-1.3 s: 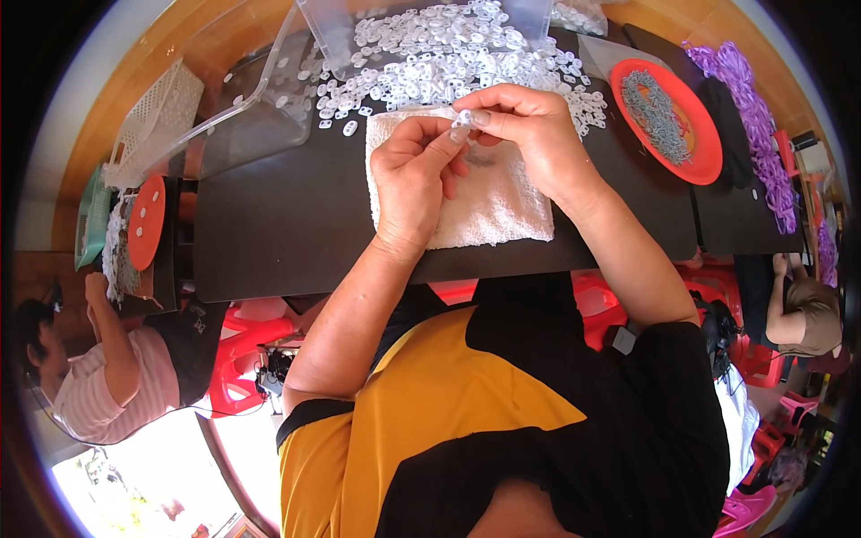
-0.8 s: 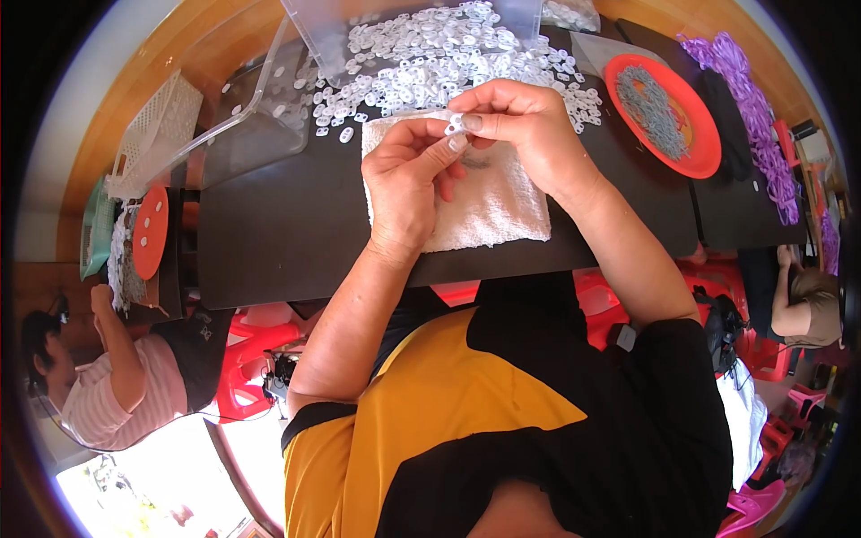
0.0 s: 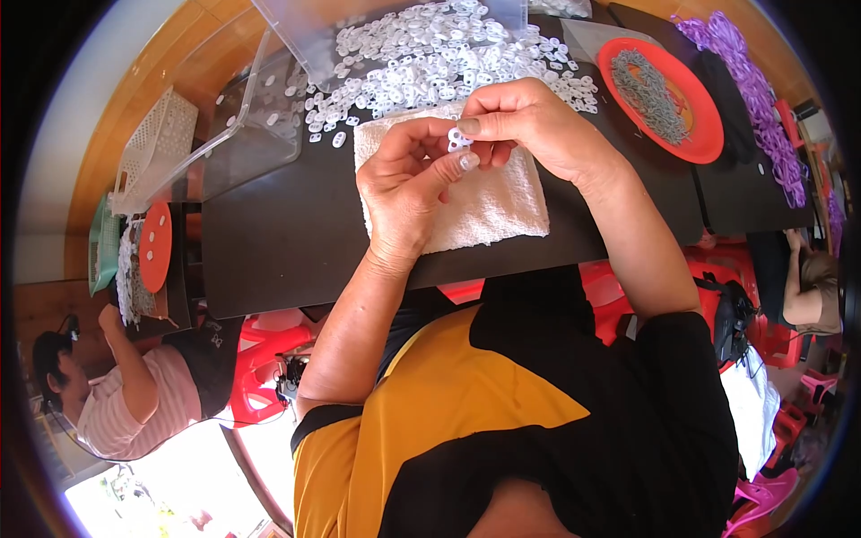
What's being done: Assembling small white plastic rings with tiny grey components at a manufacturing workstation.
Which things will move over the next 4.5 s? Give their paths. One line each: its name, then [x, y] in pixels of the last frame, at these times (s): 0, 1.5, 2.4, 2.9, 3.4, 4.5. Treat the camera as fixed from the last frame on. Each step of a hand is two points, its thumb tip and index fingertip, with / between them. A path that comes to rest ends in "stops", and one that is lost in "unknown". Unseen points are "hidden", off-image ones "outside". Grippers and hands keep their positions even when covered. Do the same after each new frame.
white oval plastic ring: [459, 139] [452, 161] [448, 155] [464, 141] [460, 143] [398, 133]
left hand: [471, 156]/[451, 130] [473, 172]/[451, 150] [473, 168]/[447, 148] [475, 160]/[459, 138] [468, 156]/[450, 143] [414, 346]/[400, 338]
right hand: [463, 126]/[466, 141] [455, 147]/[464, 165] [454, 147]/[459, 164] [466, 131]/[472, 148] [460, 140]/[468, 153] [476, 132]/[462, 127]

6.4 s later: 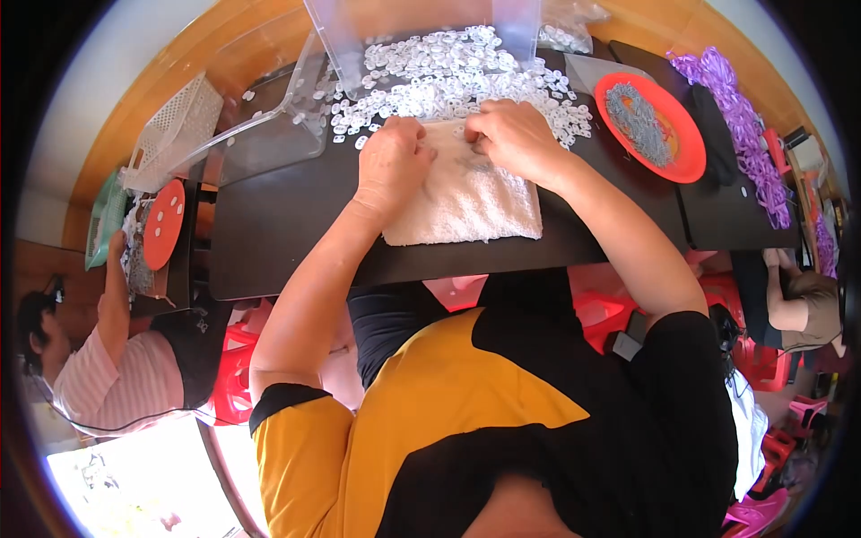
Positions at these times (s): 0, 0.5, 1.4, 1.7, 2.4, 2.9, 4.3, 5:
tiny grey metal pin: hidden hidden [459, 148] [453, 156] [444, 162] [437, 167] [437, 175] [437, 178]
left hand: [428, 145]/[419, 141] [434, 157]/[430, 153] [449, 149]/[453, 155] [449, 160]/[449, 161] [435, 175]/[431, 176] [429, 173]/[433, 175] [436, 184]/[427, 181] [432, 184]/[433, 188]
right hand: [481, 141]/[480, 138] [481, 142]/[479, 134] [475, 146]/[469, 140] [467, 155]/[466, 151] [458, 162]/[459, 156] [456, 167]/[447, 155] [451, 170]/[450, 161] [455, 175]/[448, 164]

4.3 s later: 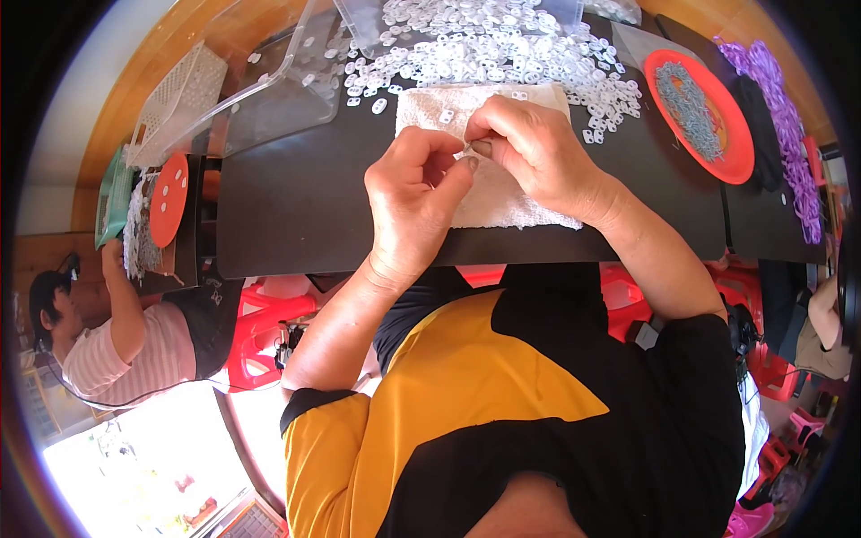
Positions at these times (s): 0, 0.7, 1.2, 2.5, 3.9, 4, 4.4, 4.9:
left hand: [464, 160]/[453, 156] [459, 160]/[460, 165] [458, 162]/[459, 162] [455, 145]/[461, 145] [453, 158]/[460, 156] [448, 157]/[453, 153] [437, 161]/[440, 155] [483, 135]/[488, 126]
right hand: [482, 145]/[482, 135] [486, 150]/[480, 138] [484, 157]/[480, 148] [489, 148]/[483, 140] [492, 141]/[479, 135] [502, 130]/[488, 123] [547, 102]/[532, 100] [530, 111]/[520, 112]

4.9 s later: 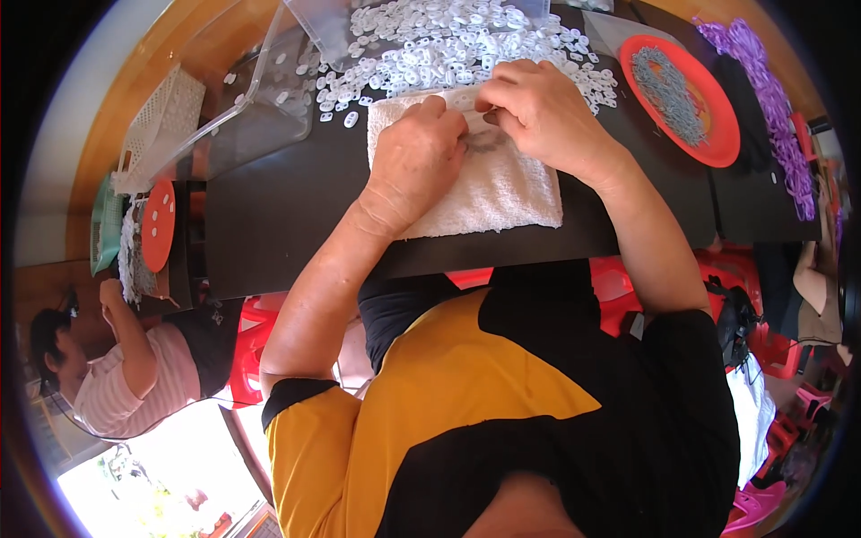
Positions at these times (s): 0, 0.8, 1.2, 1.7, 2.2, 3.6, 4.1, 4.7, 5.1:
white oval plastic ring: hidden hidden hidden [497, 66] [491, 73] [443, 79] [447, 85] [451, 87] [442, 96]
left hand: [455, 139]/[460, 129] [454, 116]/[450, 120] [460, 87]/[466, 101] [476, 108]/[460, 100] [458, 89]/[456, 91] [438, 85]/[442, 84] [435, 87]/[440, 87] [441, 91]/[442, 91] [439, 97]/[440, 97]
right hand: [501, 110]/[491, 112] [489, 109]/[473, 98] [485, 99]/[474, 85] [502, 69]/[502, 69] [496, 73]/[494, 72] [460, 77]/[453, 75] [463, 85]/[457, 82] [466, 89]/[461, 84] [461, 98]/[452, 96]

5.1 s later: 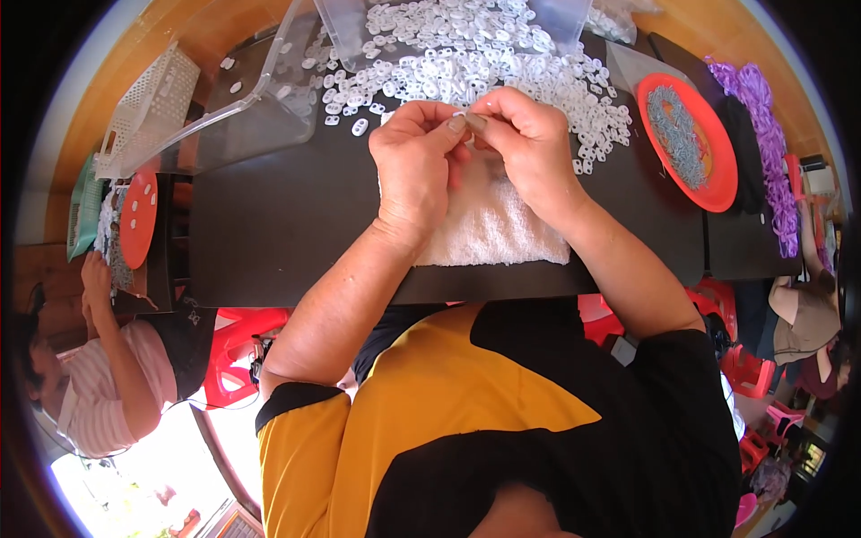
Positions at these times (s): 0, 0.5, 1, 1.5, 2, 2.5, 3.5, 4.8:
white oval plastic ring: [461, 117] [484, 99] hidden hidden hidden hidden hidden hidden
white oval plastic ring: hidden hidden hidden hidden hidden [544, 125] [499, 116] [493, 139]
left hand: [458, 118]/[458, 117] [453, 111]/[454, 107] [450, 109]/[452, 108] [455, 111]/[464, 102] [462, 115]/[459, 108] [470, 113]/[472, 114] [474, 119]/[474, 118] [508, 148]/[494, 131]
right hand: [480, 122]/[472, 118] [499, 102]/[491, 94] [576, 59]/[583, 60] [526, 56]/[527, 52] [536, 77]/[528, 67] [550, 125]/[546, 119] [505, 112]/[498, 116] [508, 132]/[504, 156]

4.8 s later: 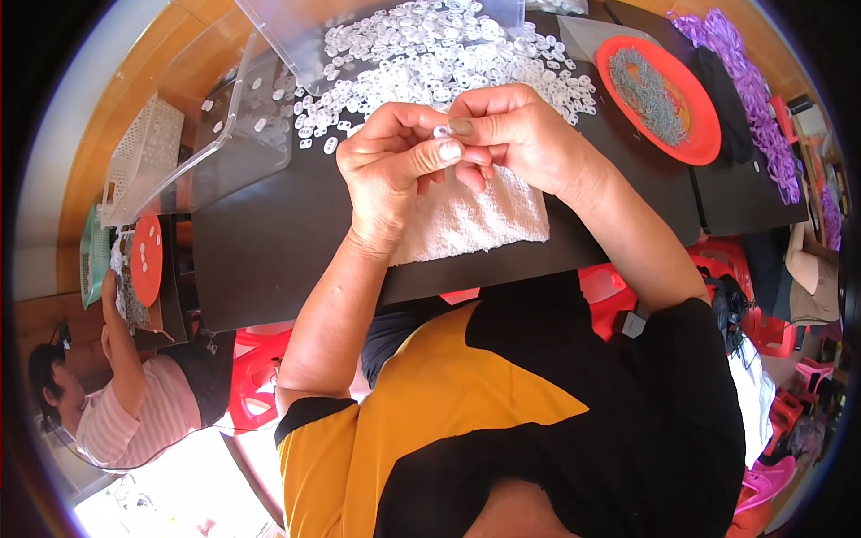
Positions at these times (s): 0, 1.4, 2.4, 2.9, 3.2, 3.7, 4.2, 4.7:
white oval plastic ring: [443, 132] [441, 118] [470, 102] [447, 110] [447, 112] [441, 118] [462, 94] [450, 102]
left hand: [457, 137]/[444, 124] [450, 127]/[439, 108] [406, 125]/[417, 127] [427, 119]/[433, 124] [436, 118]/[440, 123] [439, 121]/[442, 127] [431, 115]/[437, 122] [431, 117]/[435, 125]
right hand: [454, 122]/[458, 146] [451, 117]/[459, 135] [468, 100]/[473, 112] [466, 110]/[456, 102] [470, 116]/[460, 108] [462, 127]/[454, 119] [471, 98]/[462, 91] [462, 107]/[444, 94]

